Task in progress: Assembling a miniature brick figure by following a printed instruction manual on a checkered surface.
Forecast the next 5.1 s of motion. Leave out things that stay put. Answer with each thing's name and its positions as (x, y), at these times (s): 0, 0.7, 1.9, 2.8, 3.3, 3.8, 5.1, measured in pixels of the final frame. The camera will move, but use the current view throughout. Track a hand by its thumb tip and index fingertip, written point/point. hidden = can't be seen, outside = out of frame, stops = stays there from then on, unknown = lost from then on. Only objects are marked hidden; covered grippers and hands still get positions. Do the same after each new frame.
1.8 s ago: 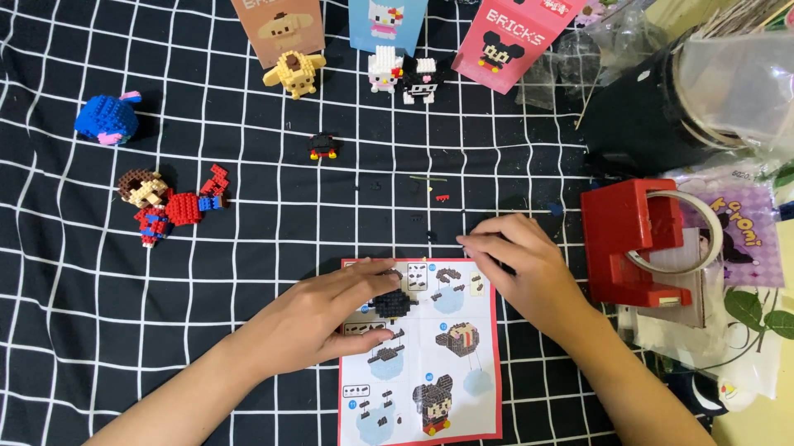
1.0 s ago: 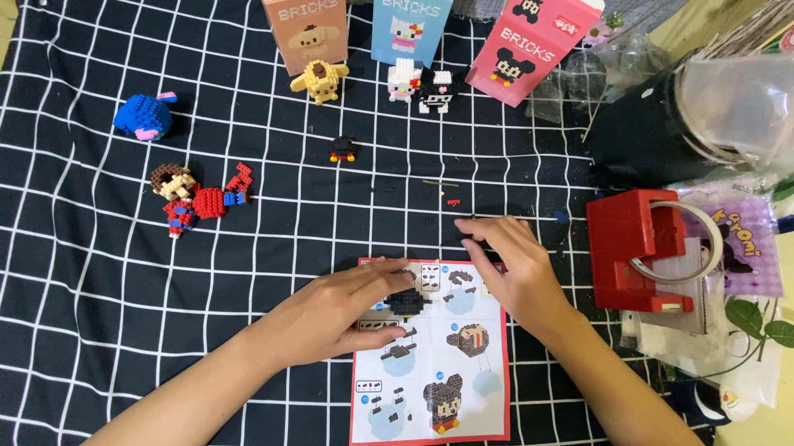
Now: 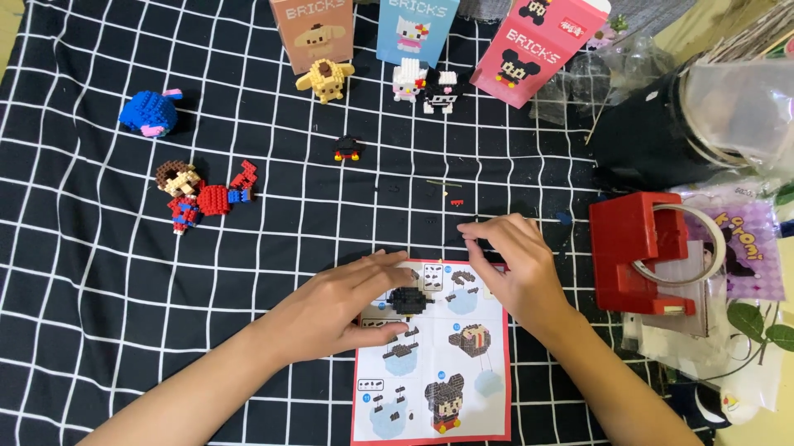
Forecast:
left hand: (410, 331)/(415, 282) (404, 334)/(409, 285) (380, 232)/(375, 234) (383, 249)/(379, 240) (401, 226)/(402, 225) (408, 218)/(401, 215) (412, 324)/(424, 279)
right hand: (469, 243)/(457, 234) (418, 255)/(402, 249) (509, 255)/(497, 253) (414, 236)/(402, 238) (459, 244)/(452, 246) (512, 228)/(509, 228) (515, 260)/(510, 242)

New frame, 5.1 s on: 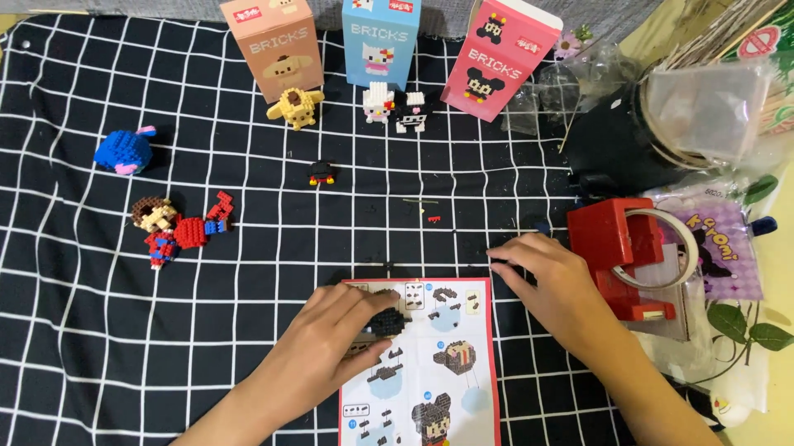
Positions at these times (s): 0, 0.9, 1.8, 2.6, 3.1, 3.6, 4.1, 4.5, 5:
left hand: (389, 346)/(398, 300) (388, 348)/(398, 308) (391, 351)/(398, 305) (387, 350)/(390, 316) (393, 366)/(400, 308) (391, 360)/(399, 307) (387, 360)/(397, 309) (388, 361)/(393, 314) (370, 328)/(361, 295)
right hand: (493, 273)/(486, 255) (494, 258)/(489, 241) (487, 261)/(470, 243) (480, 260)/(478, 246) (492, 283)/(474, 265) (463, 353)/(443, 307) (460, 353)/(445, 307) (455, 343)/(447, 306) (453, 337)/(446, 305)

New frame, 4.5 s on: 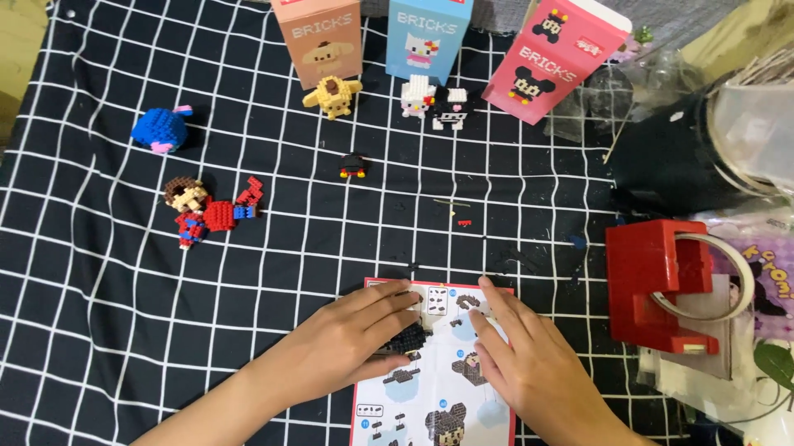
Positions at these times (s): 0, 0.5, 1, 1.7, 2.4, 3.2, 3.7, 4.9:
left hand: (407, 364)/(417, 316) (393, 330)/(386, 294) (388, 314)/(392, 277) (389, 324)/(393, 295) (407, 372)/(404, 314) (404, 356)/(402, 315) (404, 358)/(403, 314) (381, 301)/(379, 290)
right hand: (476, 351)/(472, 313) (474, 345)/(471, 311) (474, 345)/(471, 314) (478, 356)/(474, 309) (495, 334)/(512, 277) (503, 316)/(501, 276) (507, 306)/(507, 271) (494, 304)/(485, 287)

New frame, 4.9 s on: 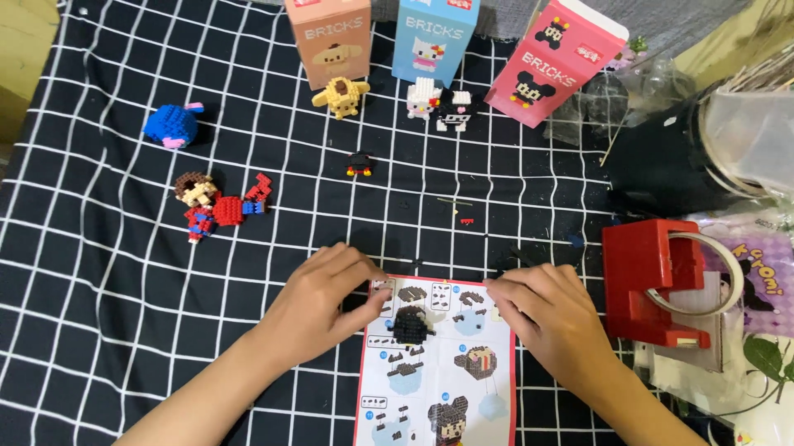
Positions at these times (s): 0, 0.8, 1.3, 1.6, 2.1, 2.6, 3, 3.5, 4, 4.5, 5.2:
black brick figure head: (411, 326) (401, 331) (399, 324) (399, 325) (397, 325) (399, 323) (397, 323) (400, 318) (394, 330) (398, 359) (399, 361)
left hand: (387, 294)/(384, 284) (405, 351)/(397, 318) (408, 347)/(399, 311) (408, 345)/(396, 310) (407, 345)/(399, 311) (407, 343)/(399, 308) (407, 343)/(398, 309) (409, 334)/(395, 312) (399, 341)/(396, 334) (402, 369)/(396, 348) (402, 376)/(382, 355)
right hand: (494, 299)/(486, 283) (428, 275)/(423, 274) (428, 325)/(417, 319) (425, 328)/(415, 320) (423, 330)/(396, 305) (424, 330)/(395, 308) (422, 327)/(393, 305) (431, 314)/(411, 295) (421, 358)/(409, 315) (427, 377)/(419, 345) (427, 379)/(423, 358)

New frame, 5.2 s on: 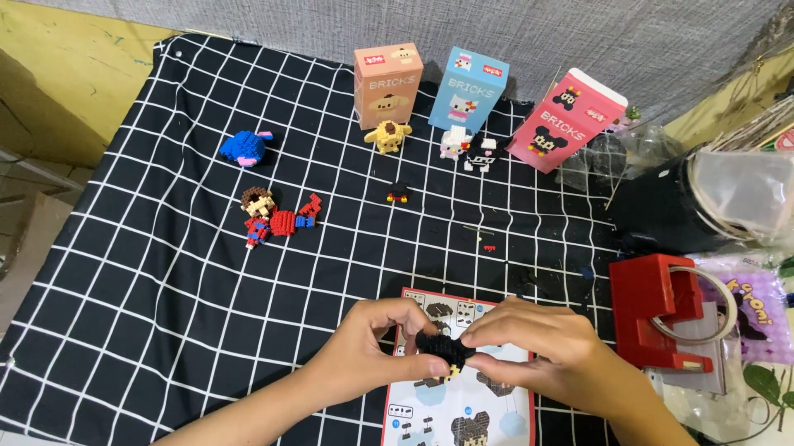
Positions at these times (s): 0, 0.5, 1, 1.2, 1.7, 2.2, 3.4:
black brick figure head: (444, 351) (425, 292) (390, 250) (400, 262) (434, 298) (436, 303) (437, 306)
tiny black brick: (445, 280) (443, 282) (441, 283) (444, 284) (451, 297) (448, 292) (444, 294)
left hand: (444, 367)/(425, 350) (420, 313)/(420, 282) (382, 262)/(386, 237) (399, 278)/(402, 240) (429, 312)/(437, 274) (432, 322)/(440, 280) (432, 322)/(438, 282)
right hand: (468, 369)/(467, 347) (475, 320)/(477, 297) (451, 295)/(442, 287) (452, 287)/(447, 285) (462, 299)/(453, 296) (456, 292)/(447, 291) (450, 296)/(441, 299)

